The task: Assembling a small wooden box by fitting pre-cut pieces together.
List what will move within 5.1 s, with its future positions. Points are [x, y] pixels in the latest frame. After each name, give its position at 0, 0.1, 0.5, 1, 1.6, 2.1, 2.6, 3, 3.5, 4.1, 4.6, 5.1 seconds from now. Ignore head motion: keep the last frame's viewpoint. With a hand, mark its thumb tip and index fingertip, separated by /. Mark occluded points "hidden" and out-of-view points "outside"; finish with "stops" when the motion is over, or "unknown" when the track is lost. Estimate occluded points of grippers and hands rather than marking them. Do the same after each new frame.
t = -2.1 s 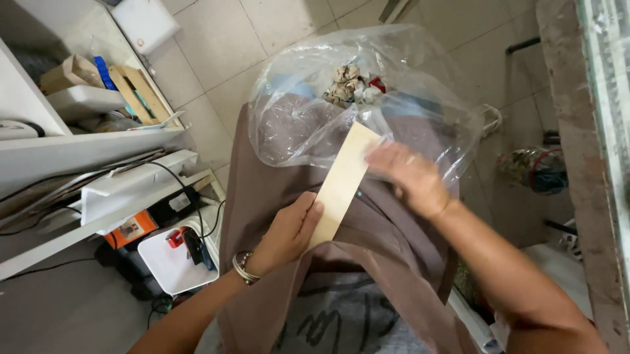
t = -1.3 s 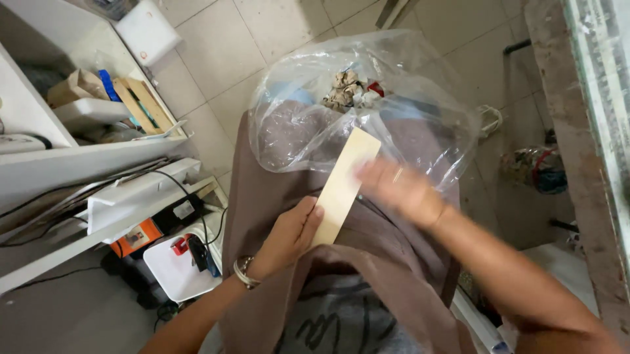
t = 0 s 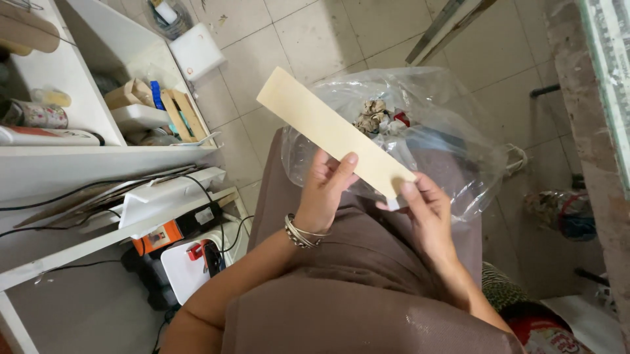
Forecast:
thin light wooden slat: [337, 135] [342, 139] [377, 155] [387, 160] [378, 154] [379, 206] [375, 202] [375, 195] [379, 206] [382, 200] [382, 199] [376, 199]
small grey sandpaper piece: [395, 204] [407, 200] [455, 188] [462, 189] [473, 181] [465, 199] [415, 200] [379, 200] [371, 201] [358, 213] [361, 208] [376, 208]
left hand: [355, 155]/[349, 137] [344, 152]/[339, 134] [291, 148]/[290, 134] [288, 156]/[298, 141] [291, 160]/[285, 139] [346, 203]/[329, 162] [371, 224]/[354, 224] [373, 231]/[355, 216] [373, 245]/[355, 226] [371, 249]/[355, 226] [378, 244]/[358, 219] [374, 244]/[353, 221]
right hand: [412, 179]/[397, 170] [411, 174]/[404, 175] [454, 160]/[443, 157] [467, 156]/[454, 163] [488, 158]/[471, 160] [454, 173]/[449, 181] [452, 174]/[458, 163] [377, 225]/[373, 217] [379, 224]/[381, 222] [373, 222]/[369, 224] [372, 212]/[370, 214] [368, 244]/[366, 243]

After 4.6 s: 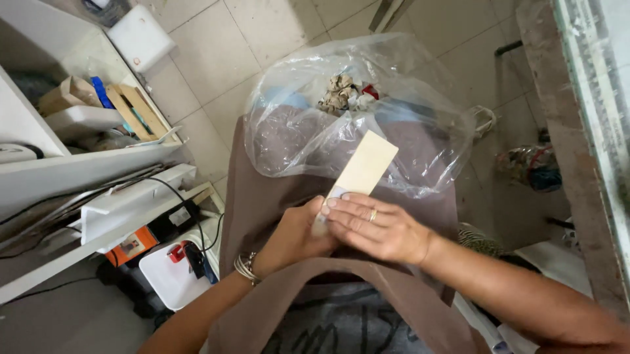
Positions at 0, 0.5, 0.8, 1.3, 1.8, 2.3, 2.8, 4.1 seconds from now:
small grey sandpaper piece: [333, 200] [348, 197] [349, 205] [350, 196] [370, 148] [367, 132] [342, 197] [411, 117]
left hand: [355, 234]/[332, 210] [351, 234]/[328, 211] [349, 242]/[328, 209] [348, 249]/[324, 211] [347, 250]/[325, 214] [353, 246]/[326, 210] [339, 247]/[317, 218] [347, 248]/[319, 215]
right hand: [344, 202]/[343, 205] [342, 238]/[341, 237] [374, 194]/[368, 188] [370, 191]/[367, 196] [370, 180]/[354, 175] [347, 211]/[344, 206] [356, 227]/[347, 220] [412, 127]/[401, 121]

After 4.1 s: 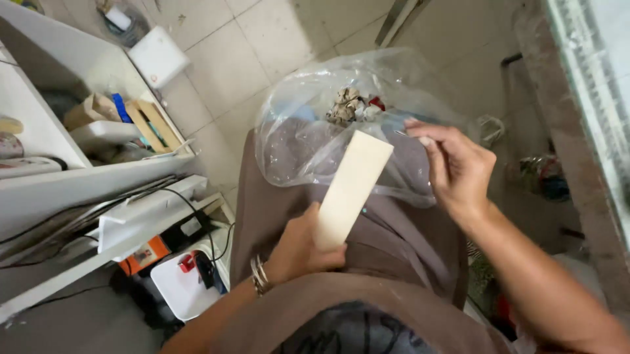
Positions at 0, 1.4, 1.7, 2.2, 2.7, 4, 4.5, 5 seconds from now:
thin light wooden slat: [350, 192] [301, 99] [324, 100] [328, 97] [357, 127] [315, 92] [349, 91] [388, 104]
small grey sandpaper piece: [415, 128] [404, 173] [390, 196] [392, 200] [412, 191] [364, 208] [390, 192] [404, 173]
left hand: [354, 255]/[327, 222] [302, 85]/[311, 66] [322, 51]/[333, 49] [329, 58]/[343, 50] [371, 120]/[373, 131] [335, 113]/[345, 109] [348, 134]/[347, 150] [371, 159]/[362, 169]
right hand: [417, 137]/[406, 131] [421, 167]/[411, 156] [385, 201]/[388, 190] [380, 203]/[386, 199] [425, 188]/[411, 182] [369, 202]/[366, 206] [388, 188]/[396, 186] [389, 177]/[405, 182]

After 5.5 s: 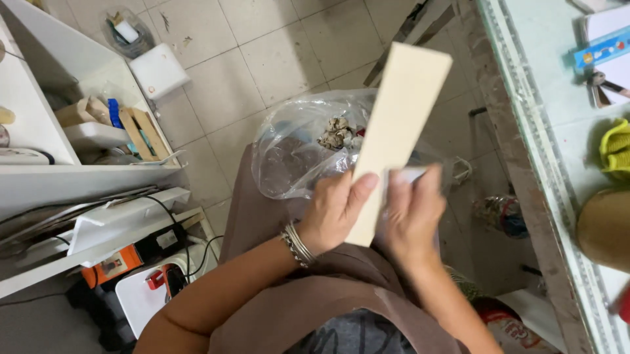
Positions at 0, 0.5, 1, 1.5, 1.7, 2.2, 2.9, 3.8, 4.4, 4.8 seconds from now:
thin light wooden slat: [391, 144] [386, 162] [376, 183] [382, 184] [370, 173] [369, 183] [358, 164] [214, 77] [235, 127] [268, 101]
small grey sandpaper piece: [408, 177] [410, 159] [392, 178] [426, 148] [377, 193] [377, 195] [561, 72] [552, 79] stops
open wooden box: hidden hidden hidden hidden hidden hidden outside [431, 9] [362, 136] [365, 136]
left hand: [369, 179]/[362, 195] [372, 168]/[380, 180] [366, 170]/[378, 193] [365, 182]/[379, 203] [356, 181]/[371, 199] [359, 189]/[376, 202] [346, 165]/[361, 164] [218, 121]/[245, 103] [257, 152]/[258, 169] [286, 143]/[293, 122]
right hand: [400, 175]/[405, 182] [416, 146]/[404, 159] [383, 175]/[382, 184] [424, 138]/[415, 152] [377, 181]/[379, 191] [378, 183]/[382, 195] [558, 59]/[598, 60] [483, 127]/[478, 109] [394, 216]/[391, 211] [435, 208]/[465, 190]

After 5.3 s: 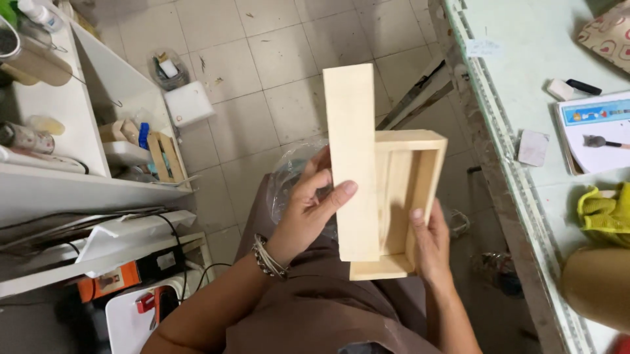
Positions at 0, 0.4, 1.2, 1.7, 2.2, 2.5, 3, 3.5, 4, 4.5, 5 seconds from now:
thin light wooden slat: [353, 164] [344, 160] [360, 179] [366, 191] [368, 190] [372, 182] [307, 155] [347, 206] [354, 235] [356, 162] [383, 178]
open wooden box: [396, 205] [426, 197] [424, 203] [421, 203] [423, 199] [428, 192] [435, 193] [452, 219] [435, 200] [410, 213] [411, 214]
left hand: [354, 188]/[354, 185] [344, 182]/[337, 196] [355, 205]/[345, 210] [359, 212]/[350, 217] [363, 214]/[351, 218] [361, 208]/[349, 214] [337, 179]/[331, 169] [363, 216]/[357, 193] [332, 253]/[341, 234] [354, 195]/[354, 202] [368, 210]/[366, 212]
right hand: [418, 209]/[417, 190] [455, 223]/[451, 208] [455, 217]/[447, 206] [456, 218]/[446, 208] [456, 220]/[451, 212] [452, 220]/[447, 211] [460, 211]/[441, 198] [411, 211]/[408, 195] [410, 215]/[412, 204] [407, 219]/[410, 213] [407, 215]/[410, 211]

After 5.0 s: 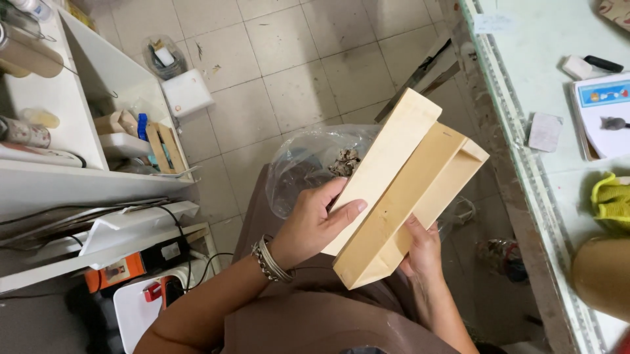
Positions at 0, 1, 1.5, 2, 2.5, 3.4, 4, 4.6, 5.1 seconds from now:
thin light wooden slat: [379, 169] [373, 169] [365, 178] [364, 179] [367, 177] [365, 181] [354, 164] [347, 158] [334, 161]
open wooden box: [411, 205] [414, 196] [412, 202] [413, 202] [417, 201] [408, 213] [409, 218] [403, 228] [417, 232]
left hand: [364, 204]/[361, 205] [350, 193]/[352, 204] [343, 192]/[347, 206] [344, 198]/[339, 214] [346, 198]/[335, 215] [345, 198]/[327, 214] [336, 190]/[353, 190] [339, 183]/[340, 194] [342, 177]/[340, 162]
right hand: [407, 206]/[411, 201] [406, 206]/[415, 205] [410, 209]/[420, 211] [414, 212]/[422, 214] [412, 209]/[423, 212] [405, 220]/[429, 222] [405, 226]/[417, 210] [398, 233]/[401, 216] [400, 235]/[390, 231]

